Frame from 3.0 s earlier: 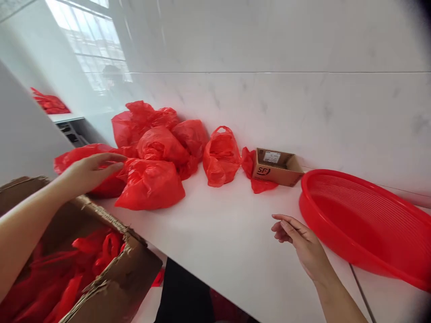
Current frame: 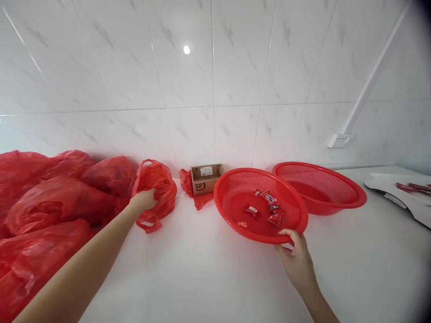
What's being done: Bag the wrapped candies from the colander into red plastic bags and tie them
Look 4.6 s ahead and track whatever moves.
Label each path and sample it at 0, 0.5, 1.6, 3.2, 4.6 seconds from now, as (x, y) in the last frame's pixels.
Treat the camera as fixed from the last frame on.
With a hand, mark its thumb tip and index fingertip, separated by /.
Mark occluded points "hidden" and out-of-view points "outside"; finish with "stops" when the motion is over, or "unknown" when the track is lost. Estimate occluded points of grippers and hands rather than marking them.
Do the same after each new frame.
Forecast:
small red plastic bag: hidden (150, 200) (154, 209) hidden (185, 260)
right hand: (275, 238)/(280, 231) (274, 233)/(291, 218) (277, 244)/(283, 239) (230, 245)/(229, 234) (220, 246)/(219, 245)

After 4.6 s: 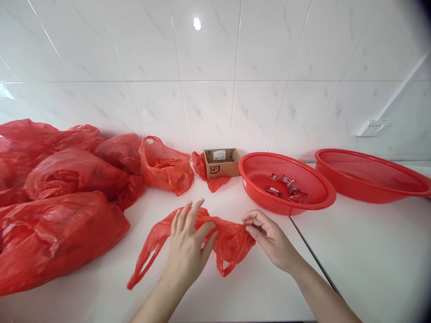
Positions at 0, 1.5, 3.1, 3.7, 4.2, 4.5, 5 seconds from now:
small red plastic bag: (209, 238) (239, 267) (232, 243) stops
red candy packet with white label: (273, 191) (284, 202) (229, 229) stops
small red and gold candy: hidden (257, 211) (255, 200) (222, 248) stops
red candy packet: (297, 197) (297, 197) (297, 197) (297, 197) (291, 212) (276, 195) (224, 237)
left hand: (208, 230)/(210, 226) (215, 225)/(224, 223) (199, 222)/(211, 203) stops
right hand: (247, 225)/(244, 225) (276, 208)/(271, 200) (253, 205)/(254, 208) (255, 188)/(252, 188) (291, 225)/(293, 216) (274, 194)/(274, 194) (259, 187)/(259, 184)

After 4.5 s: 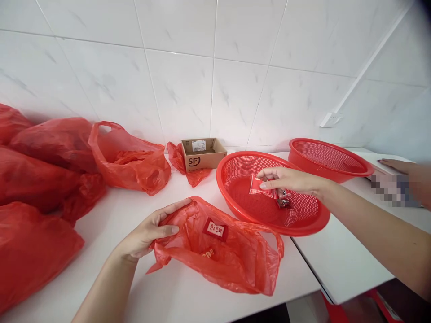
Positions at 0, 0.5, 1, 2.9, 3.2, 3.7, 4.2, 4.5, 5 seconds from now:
red plastic colander: (272, 192) (272, 192) (272, 192) (272, 192) (272, 192) (272, 192) (302, 209) (306, 205) (334, 195)
small red plastic bag: (217, 246) (217, 246) (216, 245) (214, 249) (215, 248) (214, 249) (213, 247) (211, 244) (211, 254)
red candy packet: (261, 187) (209, 238) stops
red candy packet: hidden hidden (274, 192) (229, 261) stops
left hand: (180, 227)/(192, 200) (180, 226)/(191, 200) (180, 228)/(192, 201) (179, 227)/(191, 199) (179, 226)/(190, 199) (178, 227)/(190, 199) (178, 224)/(188, 200) (182, 222)/(189, 199) (170, 241)/(167, 240)
right hand: (261, 186)/(259, 186) (244, 179)/(244, 175) (273, 201)/(268, 193) (269, 190)/(265, 186) (259, 191)/(257, 189) (238, 230)/(229, 219) (282, 247)/(272, 236) (282, 242)/(273, 231) (257, 253)/(253, 226)

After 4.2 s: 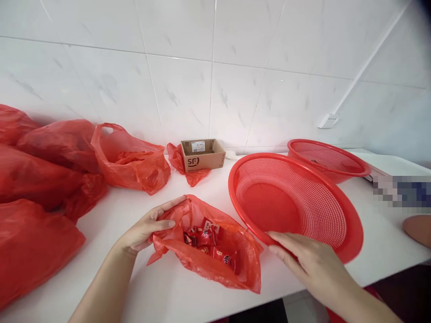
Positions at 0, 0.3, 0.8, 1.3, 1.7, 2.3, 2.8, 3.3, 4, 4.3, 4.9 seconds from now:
red plastic colander: (294, 206) (293, 202) (291, 182) stops
small red plastic bag: (209, 243) (207, 241) (206, 249) (211, 220) (215, 211) (233, 239) (218, 247) (205, 253) (195, 229) (207, 253) (202, 232)
left hand: (175, 221)/(185, 198) (178, 219)/(187, 197) (166, 237)/(164, 237) (127, 180)/(132, 178) (119, 151)/(124, 125) (171, 139)/(178, 117) (196, 172)/(193, 197) (230, 198)/(222, 212) (201, 222)/(211, 220) (184, 208)/(195, 200) (198, 209)/(209, 201)
right hand: (275, 243)/(267, 234) (275, 238)/(268, 228) (250, 248)/(247, 223) (290, 145)/(288, 132) (275, 144)/(263, 131) (236, 163)/(218, 149) (231, 158)/(218, 144) (191, 168)/(181, 149) (210, 180)/(204, 185) (200, 207)/(187, 201) (218, 182)/(217, 189)

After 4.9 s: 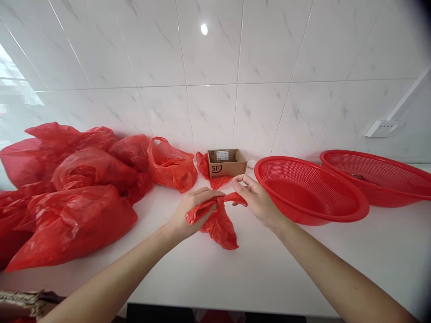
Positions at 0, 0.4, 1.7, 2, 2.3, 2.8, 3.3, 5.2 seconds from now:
small red plastic bag: (218, 222) (214, 227) (147, 186) outside hidden hidden hidden hidden
open red bag of spare bags: (172, 166) (172, 166) (172, 166) (172, 166) (172, 166) (172, 166) (172, 166) (197, 187)
left hand: (216, 203)/(225, 199) (188, 201)/(189, 206) (123, 188)/(117, 188) outside unknown
right hand: (233, 183)/(232, 190) (247, 214)/(254, 226) (248, 211)/(248, 216) (248, 216)/(248, 218) unknown

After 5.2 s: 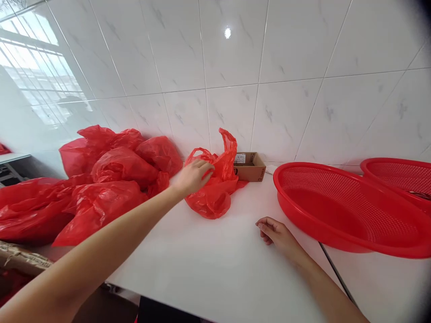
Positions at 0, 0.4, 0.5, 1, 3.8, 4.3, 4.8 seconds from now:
red plastic colander: (403, 179) (403, 179) (403, 179) (403, 179) (417, 136) (230, 191) (327, 197)
small red plastic bag: (219, 166) (214, 166) (212, 166) (255, 222) hidden hidden (262, 289)
open red bag of spare bags: (210, 190) (208, 187) (207, 186) (204, 179) stops
right hand: (259, 223)/(258, 229) (260, 223)/(260, 230) (260, 223)/(260, 230) (267, 218)/(264, 216) outside (293, 248)/(292, 233) (350, 246)/(354, 243)

